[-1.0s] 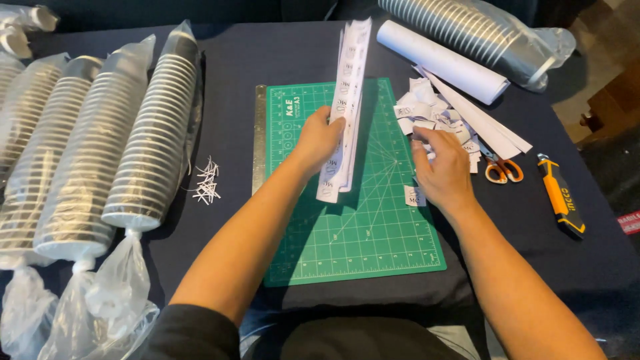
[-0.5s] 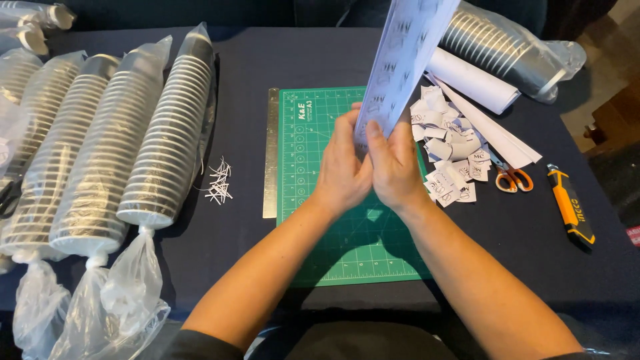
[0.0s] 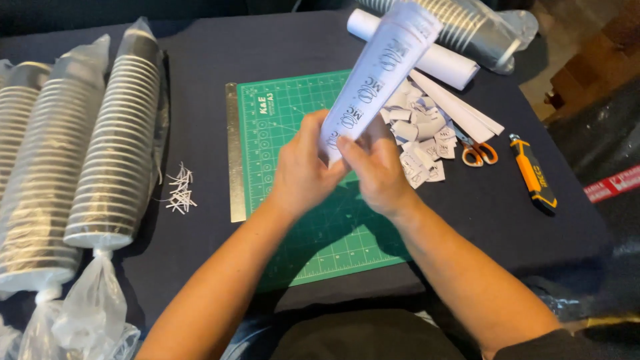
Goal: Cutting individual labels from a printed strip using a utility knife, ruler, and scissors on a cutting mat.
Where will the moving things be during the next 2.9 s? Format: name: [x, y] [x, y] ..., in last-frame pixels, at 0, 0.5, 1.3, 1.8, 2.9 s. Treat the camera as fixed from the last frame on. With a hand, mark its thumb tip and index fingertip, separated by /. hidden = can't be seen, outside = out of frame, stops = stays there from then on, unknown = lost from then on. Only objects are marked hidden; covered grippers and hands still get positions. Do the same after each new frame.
bundle of printed label strips: [378, 82] [301, 186] [294, 174] [290, 161] [291, 158]
orange-handled scissors: [473, 148] [473, 148] [469, 146] [484, 168] [415, 159]
left hand: [352, 153]/[335, 119] [312, 197]/[318, 170] [327, 180]/[318, 160] [321, 162]/[312, 146] [352, 196]/[340, 193]
right hand: [336, 142]/[333, 114] [402, 173]/[399, 174] [473, 156]/[481, 153] [495, 182]/[506, 173] [395, 170]/[398, 170]

